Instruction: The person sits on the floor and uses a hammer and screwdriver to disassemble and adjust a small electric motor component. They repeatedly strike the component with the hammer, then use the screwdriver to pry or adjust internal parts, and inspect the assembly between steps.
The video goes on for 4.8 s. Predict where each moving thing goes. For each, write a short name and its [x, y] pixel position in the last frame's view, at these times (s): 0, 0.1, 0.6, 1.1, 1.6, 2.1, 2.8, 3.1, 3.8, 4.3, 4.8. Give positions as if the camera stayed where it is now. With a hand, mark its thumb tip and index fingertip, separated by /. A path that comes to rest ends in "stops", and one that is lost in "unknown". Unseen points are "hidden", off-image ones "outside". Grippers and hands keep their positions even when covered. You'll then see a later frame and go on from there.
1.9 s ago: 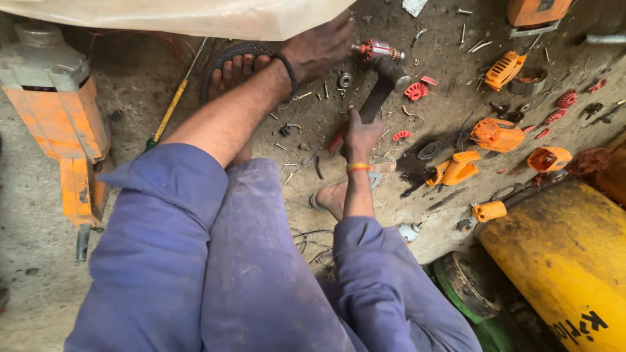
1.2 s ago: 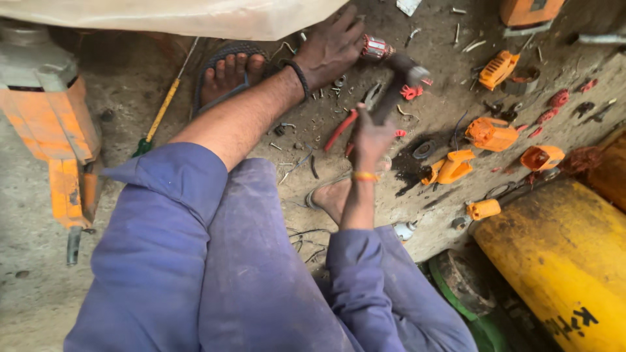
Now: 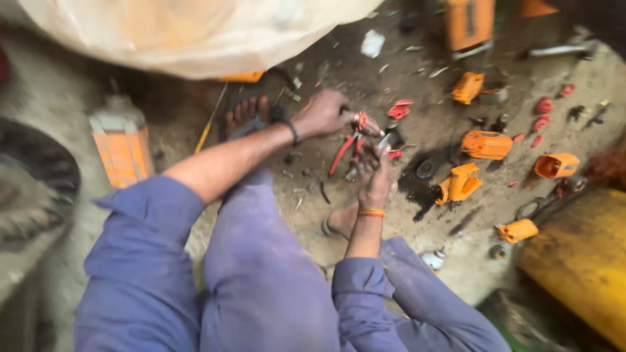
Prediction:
small motor armature with red ends: [364, 123] [392, 139] outside outside outside outside outside outside outside outside outside
left hand: [355, 115]/[346, 112] [374, 129]/[368, 119] [473, 331]/[510, 314] outside outside outside outside outside outside outside outside
right hand: [388, 151]/[372, 145] [406, 152]/[389, 130] [526, 267]/[500, 263] [550, 345]/[514, 351] outside outside outside outside/[503, 341] [520, 351]/[504, 334] [518, 336]/[509, 337] [535, 298]/[513, 331]

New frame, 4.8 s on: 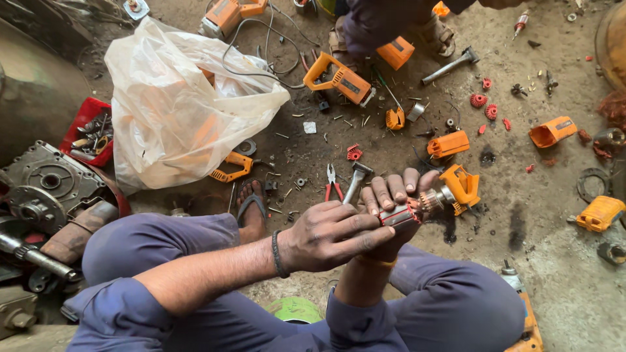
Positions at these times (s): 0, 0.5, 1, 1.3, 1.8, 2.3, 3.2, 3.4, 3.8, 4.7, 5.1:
small motor armature with red ends: [404, 213] [403, 191] [328, 207] [310, 189] [312, 183] stops
metal hammer: [354, 183] [354, 183] [354, 183] [354, 183] [354, 183] [354, 183] [354, 183] [354, 184] [357, 187] [343, 181] [341, 202]
long screwdriver with green handle and yellow shaft: [231, 199] [231, 199] [231, 199] [231, 199] [229, 226] [188, 223] [289, 168] [293, 180] [296, 182] [328, 179] [334, 187]
left hand: [363, 246]/[388, 233] [376, 247]/[358, 230] [348, 305]/[328, 287] [233, 233]/[228, 224] [234, 210]/[235, 205] [190, 241]/[189, 234] [301, 163]/[295, 154] [306, 169]/[298, 155] [308, 172]/[299, 159] [326, 183]/[323, 178] [338, 187]/[328, 189]
right hand: [436, 174]/[410, 193] [450, 165]/[412, 168] [329, 196]/[331, 196] [311, 197]/[318, 185] [315, 227]/[322, 223] [294, 208]/[296, 207] [353, 207]/[365, 205] [353, 210]/[364, 208] [353, 209]/[367, 208] [353, 202]/[361, 204] [358, 197]/[364, 197]

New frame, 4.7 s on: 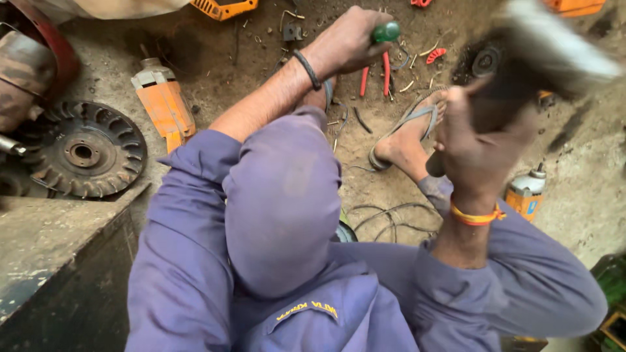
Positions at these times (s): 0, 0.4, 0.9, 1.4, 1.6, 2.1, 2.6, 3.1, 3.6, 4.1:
metal hammer: [514, 83] [543, 143] outside hidden hidden hidden [571, 99] [524, 102] [509, 104] [541, 157]
long screwdriver with green handle and yellow shaft: [381, 37] [380, 51] outside [387, 10] [408, 33] [425, 45] [438, 48] [429, 69] [430, 66] [438, 60]
left hand: [387, 47]/[382, 37] [398, 54]/[377, 54] outside unknown
right hand: [456, 101]/[466, 105] [495, 105]/[508, 109] [598, 203]/outside outside outside [597, 255]/[617, 247] [540, 130]/[558, 110] [492, 150]/[504, 142] [480, 143]/[493, 132] [588, 147]/[590, 136]

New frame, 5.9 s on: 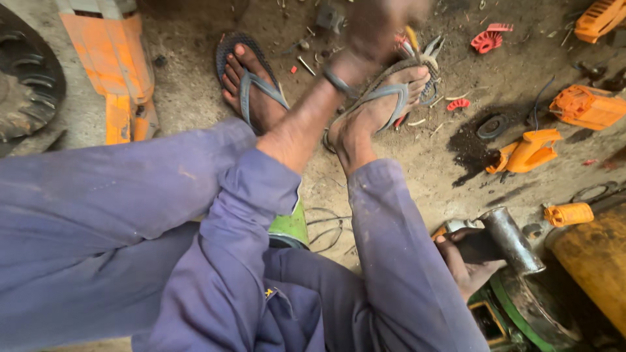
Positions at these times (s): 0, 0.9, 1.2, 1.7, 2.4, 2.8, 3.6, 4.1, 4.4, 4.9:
metal hammer: [489, 246] [506, 262] [523, 260] [511, 244] [551, 258] [541, 248] [510, 234] [525, 253] [532, 268] [541, 269]
long screwdriver with green handle and yellow shaft: hidden [439, 115] [439, 125] [447, 122] [463, 114] [463, 111] [390, 1] [444, 78] [456, 113] [461, 110]
right hand: [442, 231]/[460, 229] [440, 248]/[460, 244] [448, 252]/[468, 247] [464, 233]/[486, 226] [501, 241]/[530, 231] [490, 235]/[519, 223] [457, 236]/[475, 236] [465, 259]/[484, 257] [462, 258]/[480, 255] [470, 256]/[489, 251]

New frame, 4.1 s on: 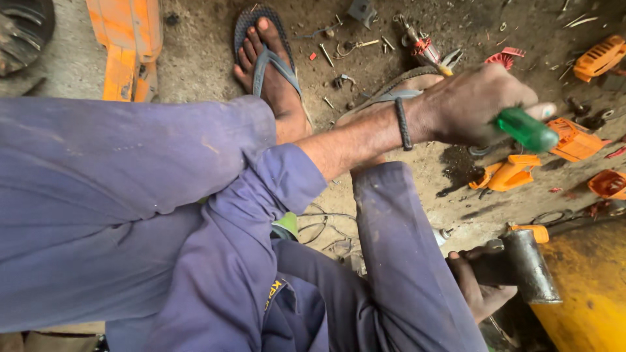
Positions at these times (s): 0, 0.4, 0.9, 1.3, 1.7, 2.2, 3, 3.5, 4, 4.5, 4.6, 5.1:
small motor armature with red ends: [424, 50] [424, 50] [424, 50] [424, 50] [424, 50] [424, 50] [510, 99] [588, 143] outside [488, 234] [503, 225] [523, 237]
metal hammer: [505, 267] [510, 281] [518, 283] [524, 271] [541, 249] [521, 231] [443, 133] stops
long screwdriver with green handle and yellow shaft: [469, 93] [470, 129] [473, 126] [477, 124] [476, 125] [469, 115] [415, 34] hidden hidden outside outside [421, 324]
left hand: [548, 119]/[500, 124] [523, 165]/[493, 157] [523, 163]/[500, 157] [530, 163]/[504, 155] [525, 160]/[504, 153] [531, 147]/[516, 133] outside/[434, 17] unknown
right hand: [450, 267]/[468, 267] [447, 266]/[464, 265] [456, 265]/[474, 262] [474, 251]/[496, 247] [486, 252]/[508, 244] [481, 224]/[501, 219] [417, 68]/[438, 48] [596, 158]/[601, 116] outside [547, 240]/[523, 236] [545, 233]/[525, 230] [558, 249]/[559, 241]

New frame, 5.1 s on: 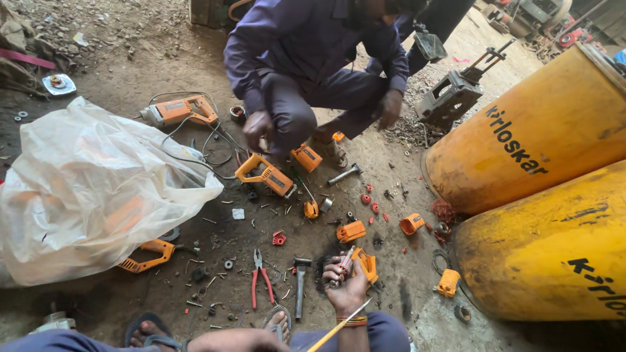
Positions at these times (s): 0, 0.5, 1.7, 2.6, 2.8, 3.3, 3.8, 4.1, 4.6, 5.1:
small motor armature with red ends: [342, 267] [379, 279] [397, 309] [398, 313] [397, 312] [403, 312] [397, 307] [402, 306] [405, 305] [401, 302]
long screwdriver with green handle and yellow shaft: [321, 341] [298, 333] [297, 351] outside outside [310, 346] [302, 342] outside [319, 340] [317, 349]
left hand: [281, 349]/[293, 342] outside/[275, 349] outside outside outside outside [268, 347]/outside outside [287, 349]/outside outside
right hand: [358, 256]/[345, 252] [400, 272]/[385, 265] [417, 309]/[401, 306] [415, 312]/[400, 311] [414, 312]/[399, 310] [408, 304]/[395, 300] [401, 299]/[388, 297] [414, 300]/[400, 297] [412, 297]/[399, 294] [411, 296]/[399, 290]

